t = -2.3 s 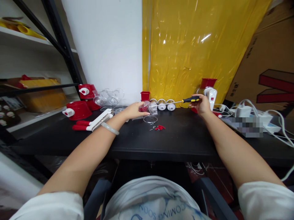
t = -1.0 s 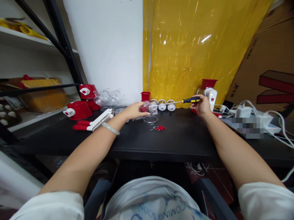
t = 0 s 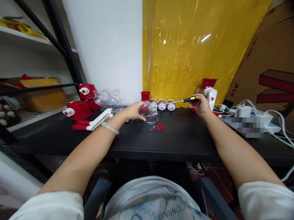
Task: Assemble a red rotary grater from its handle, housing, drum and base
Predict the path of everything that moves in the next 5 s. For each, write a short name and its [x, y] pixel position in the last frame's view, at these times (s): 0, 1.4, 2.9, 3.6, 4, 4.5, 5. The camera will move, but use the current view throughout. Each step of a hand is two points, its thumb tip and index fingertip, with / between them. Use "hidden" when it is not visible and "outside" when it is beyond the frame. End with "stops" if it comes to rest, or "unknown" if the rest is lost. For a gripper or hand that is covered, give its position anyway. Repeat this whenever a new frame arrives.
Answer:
left hand: [145, 121]/[147, 105] [145, 109]/[138, 100] [143, 110]/[141, 103] [145, 108]/[144, 104] [146, 104]/[144, 106] stops
right hand: [195, 96]/[195, 96] [199, 94]/[195, 97] [198, 93]/[195, 98] [200, 93]/[196, 98] [198, 95]/[194, 98] [199, 96]/[194, 97] [202, 95]/[193, 98]

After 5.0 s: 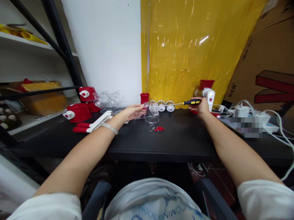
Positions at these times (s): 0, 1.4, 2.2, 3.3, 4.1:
right hand: [201, 96]/[192, 99] [194, 97]/[194, 98] [195, 95]/[195, 101] [195, 95]/[193, 99] [199, 96]/[191, 100]

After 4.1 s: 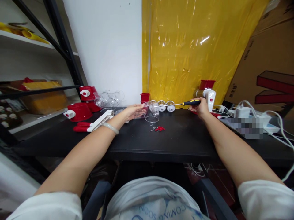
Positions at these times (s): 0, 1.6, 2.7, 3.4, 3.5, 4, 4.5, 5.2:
right hand: [200, 96]/[192, 100] [199, 95]/[192, 99] [195, 96]/[192, 100] [199, 97]/[191, 99] [196, 98]/[191, 98] [200, 97]/[190, 99] [200, 96]/[191, 99] [195, 99]/[192, 99]

